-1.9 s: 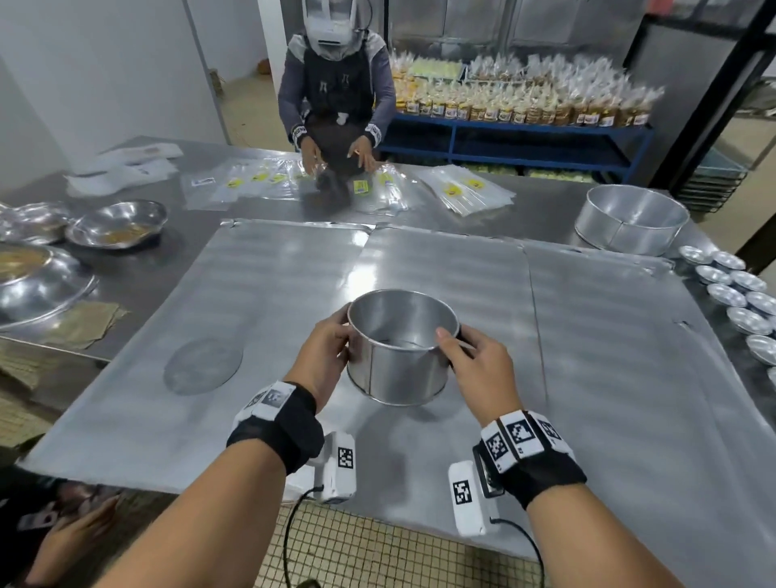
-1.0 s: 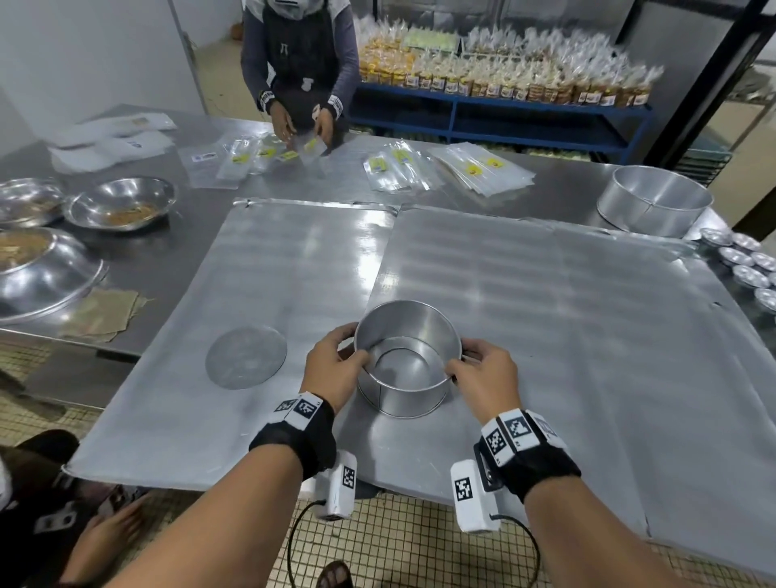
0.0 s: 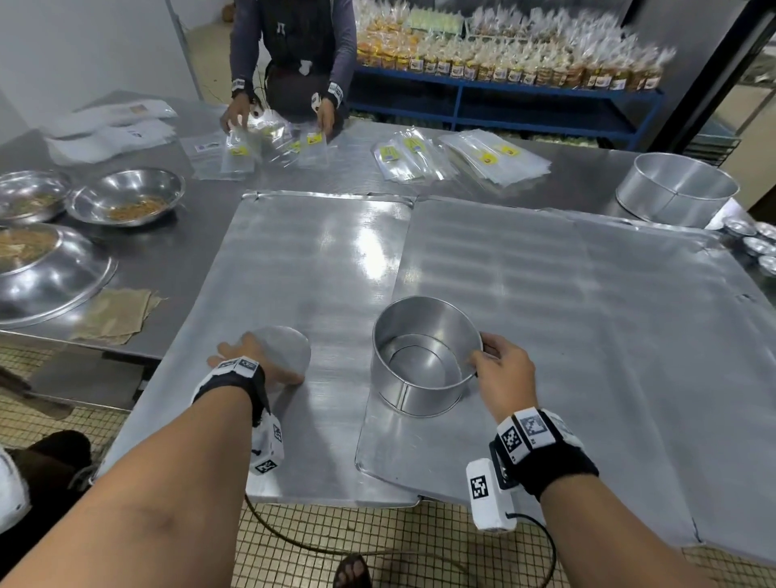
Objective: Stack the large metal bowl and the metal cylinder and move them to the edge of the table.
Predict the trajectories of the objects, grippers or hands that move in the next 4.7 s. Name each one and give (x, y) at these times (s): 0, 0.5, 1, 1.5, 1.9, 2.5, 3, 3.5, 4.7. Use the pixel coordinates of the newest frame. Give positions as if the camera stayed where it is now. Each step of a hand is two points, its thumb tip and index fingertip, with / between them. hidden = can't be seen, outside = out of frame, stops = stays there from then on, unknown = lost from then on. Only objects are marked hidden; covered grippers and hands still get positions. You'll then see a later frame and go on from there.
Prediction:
small metal cylinder pan: (426, 354) (425, 355) (428, 375) (427, 355) (452, 313) (614, 180) (631, 160) (608, 180) (606, 186)
round flat metal disc: (276, 353) (305, 304) (420, 337) (425, 360) (448, 319) (617, 182) (631, 163) (607, 186) hidden
left hand: (298, 379)/(271, 353) (284, 297)/(274, 279) (398, 319)/(399, 304) (392, 319)/(393, 298) (397, 303)/(404, 306) (567, 196)/(566, 182) (600, 177)/(595, 166) (589, 181)/(590, 181) (532, 296)/(513, 284)
right hand: (477, 357)/(470, 336) (478, 359)/(469, 335) (475, 361)/(464, 342) (477, 360)/(466, 351) (497, 310)/(486, 310) (635, 218)/(650, 190) (645, 188)/(656, 157) (622, 186)/(620, 191) (613, 308)/(618, 309)

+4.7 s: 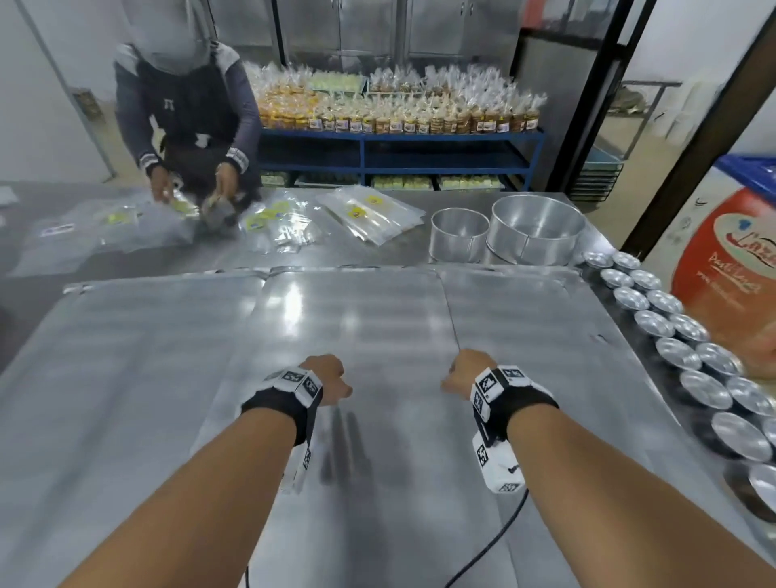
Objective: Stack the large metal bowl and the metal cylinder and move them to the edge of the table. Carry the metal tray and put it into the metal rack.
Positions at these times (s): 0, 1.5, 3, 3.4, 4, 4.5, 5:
large flat metal tray: (349, 400) (403, 405) (470, 411) (467, 408) (471, 407) (465, 418) (460, 443)
left hand: (351, 385)/(340, 369) outside/(205, 579) (424, 565)/(345, 531) (437, 587)/(343, 546) (430, 545)/(331, 526) (399, 569)/(325, 544) (362, 548)/(313, 553)
right hand: (445, 383)/(456, 381) outside/(575, 583) outside outside outside outside outside

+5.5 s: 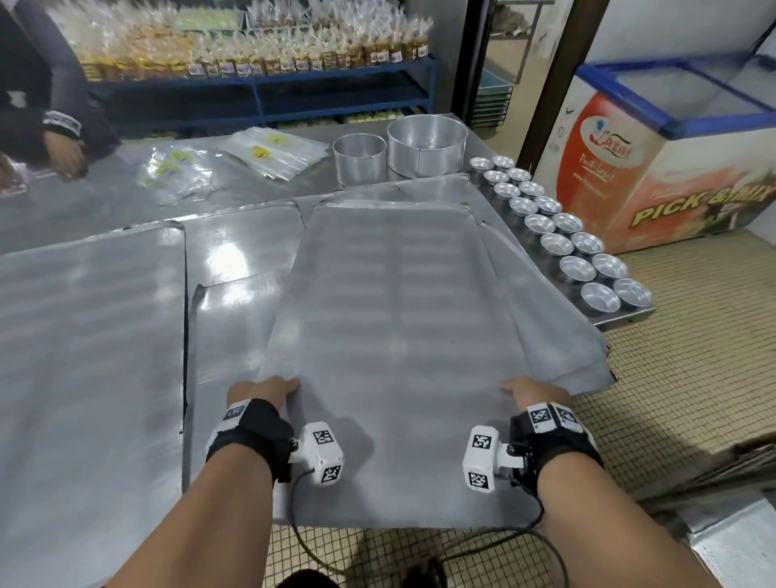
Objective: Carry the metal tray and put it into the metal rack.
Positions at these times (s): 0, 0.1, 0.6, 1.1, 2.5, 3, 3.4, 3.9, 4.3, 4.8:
large flat metal tray: (393, 337) (387, 338) (307, 389) outside hidden outside outside outside outside outside
left hand: (298, 382)/(269, 398) (291, 376)/(266, 392) (236, 369)/(216, 374) (287, 438)/(277, 418) outside outside outside outside outside outside
right hand: (500, 389)/(525, 402) (508, 383)/(535, 400) (476, 478)/(499, 493) outside unknown

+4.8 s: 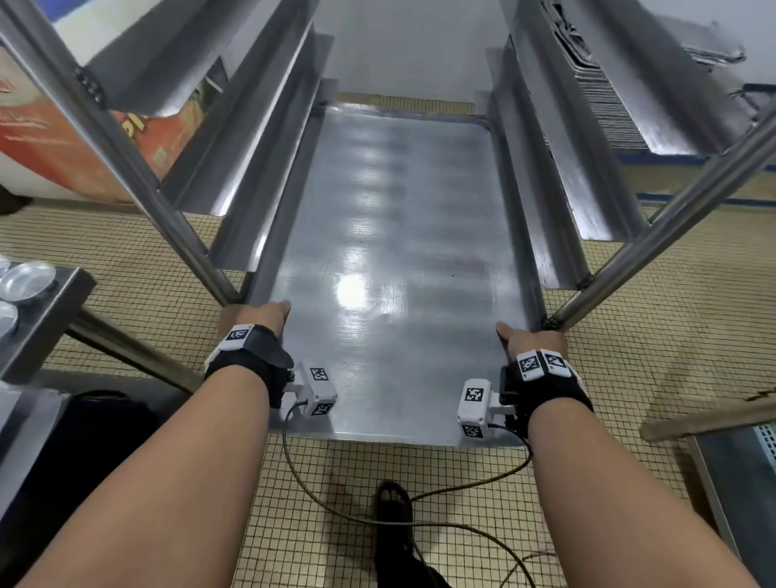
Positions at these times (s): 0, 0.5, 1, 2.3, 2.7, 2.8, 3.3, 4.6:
large flat metal tray: (400, 255) (389, 284) (399, 266) (398, 193) (382, 236) (382, 236) hidden hidden
left hand: (284, 309)/(263, 323) (344, 413)/(306, 350) (292, 393)/(315, 339) (298, 347)/(308, 288) (95, 504)/(101, 470) outside outside outside
right hand: (503, 324)/(537, 338) (434, 413)/(461, 367) (466, 415)/(450, 367) (453, 333)/(444, 295) (331, 403)/(325, 385) (234, 445)/(232, 423) outside outside

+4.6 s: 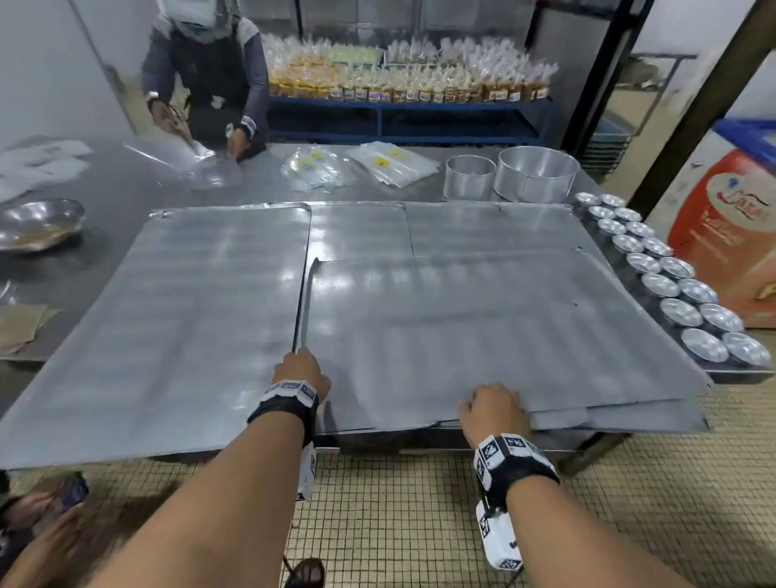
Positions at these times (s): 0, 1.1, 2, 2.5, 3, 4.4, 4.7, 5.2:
large flat metal tray: (479, 333) (414, 341) (340, 392) (390, 415) (400, 417) (227, 421) (203, 399) (189, 354)
left hand: (316, 377)/(304, 361) (253, 356)/(249, 357) (161, 513)/(151, 528) (253, 405)/(240, 395) (281, 415)/(251, 399) (69, 517)/(10, 544) (38, 470)/outside (50, 401)/(0, 409)
right hand: (469, 394)/(474, 402) (437, 400)/(452, 409) (375, 487)/(392, 496) unknown

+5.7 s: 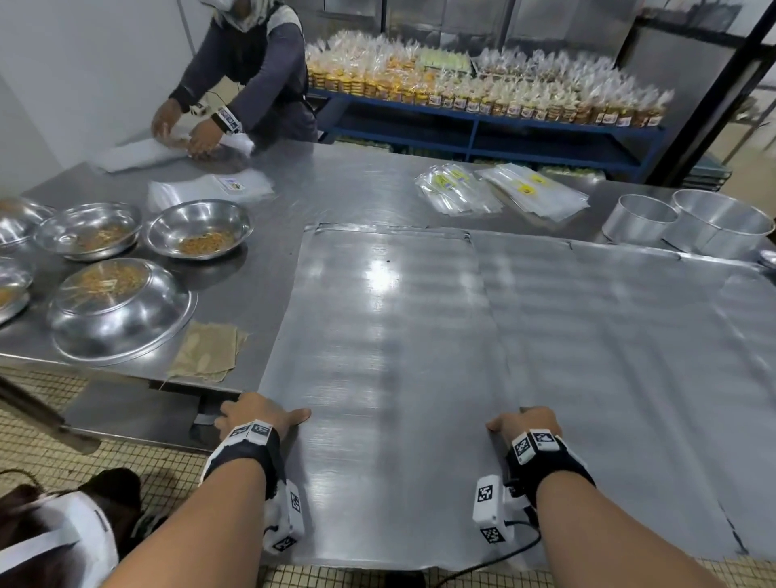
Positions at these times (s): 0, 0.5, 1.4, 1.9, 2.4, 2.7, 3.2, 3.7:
large flat metal tray: (388, 370) (390, 361) (400, 361) (404, 361) (403, 361) (398, 367) (464, 381) (661, 550)
left hand: (313, 410)/(253, 417) (314, 406)/(257, 408) (291, 400)/(271, 411) (300, 410)/(283, 410) (298, 386)/(294, 400) (292, 375)/(277, 390) (342, 350)/(330, 354) (511, 410)/(489, 415)
right hand: (489, 429)/(512, 426) (490, 409)/(505, 412) (499, 395)/(523, 408) (506, 397)/(534, 408) (502, 386)/(505, 396) (504, 400)/(513, 409) (576, 470)/(591, 499) outside

